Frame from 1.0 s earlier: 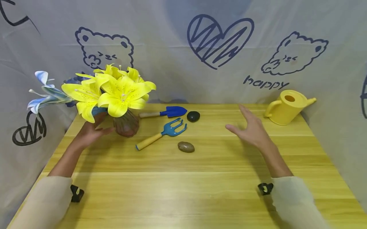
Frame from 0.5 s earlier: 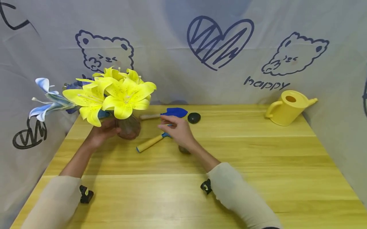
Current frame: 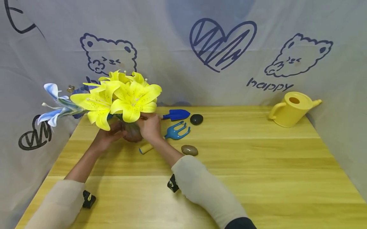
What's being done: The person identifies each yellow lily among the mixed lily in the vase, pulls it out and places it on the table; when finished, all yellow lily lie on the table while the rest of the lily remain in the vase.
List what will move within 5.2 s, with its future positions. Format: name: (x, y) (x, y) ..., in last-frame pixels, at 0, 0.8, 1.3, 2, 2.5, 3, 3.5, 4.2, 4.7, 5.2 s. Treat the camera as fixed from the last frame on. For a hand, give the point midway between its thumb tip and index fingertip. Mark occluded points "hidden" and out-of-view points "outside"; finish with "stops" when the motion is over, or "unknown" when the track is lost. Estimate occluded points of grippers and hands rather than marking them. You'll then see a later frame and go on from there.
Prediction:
yellow lily: (134, 102) (136, 98) (176, 85) (262, 128) (267, 137) (269, 133) stops
yellow lily: (138, 80) (138, 80) (138, 80) (138, 80) (138, 80) (138, 80) (138, 80) (144, 91) (154, 80) (209, 62)
right hand: (136, 116) (142, 116) (167, 96) (256, 143) (264, 150) (229, 132) (150, 114) (136, 108) (143, 97) (189, 89)

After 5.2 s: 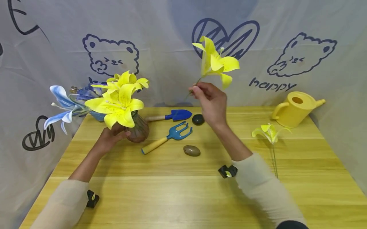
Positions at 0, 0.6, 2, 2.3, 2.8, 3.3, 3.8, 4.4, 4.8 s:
yellow lily: (213, 64) (243, 122) (250, 137) stops
yellow lily: (119, 107) (119, 107) (119, 107) (119, 107) (121, 108) (122, 104) (160, 95) (227, 103) (224, 134)
right hand: (192, 90) (240, 143) (186, 128) (149, 116) (133, 113) (134, 113) (158, 100) (221, 128) (227, 153)

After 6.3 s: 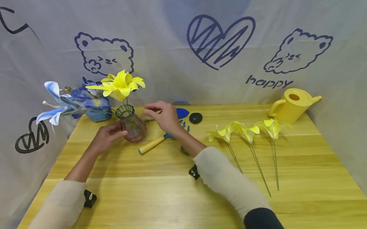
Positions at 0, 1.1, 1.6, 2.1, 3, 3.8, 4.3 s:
yellow lily: (120, 87) (117, 85) (112, 87) (114, 67) (212, 110) (218, 155) (216, 157)
right hand: (146, 111) (122, 106) (124, 106) (123, 92) (209, 134) (224, 170) (192, 142)

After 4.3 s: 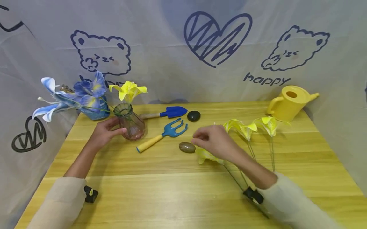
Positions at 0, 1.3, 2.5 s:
yellow lily: (128, 92) (138, 89) (194, 109)
right hand: (189, 140) (133, 108) (191, 134)

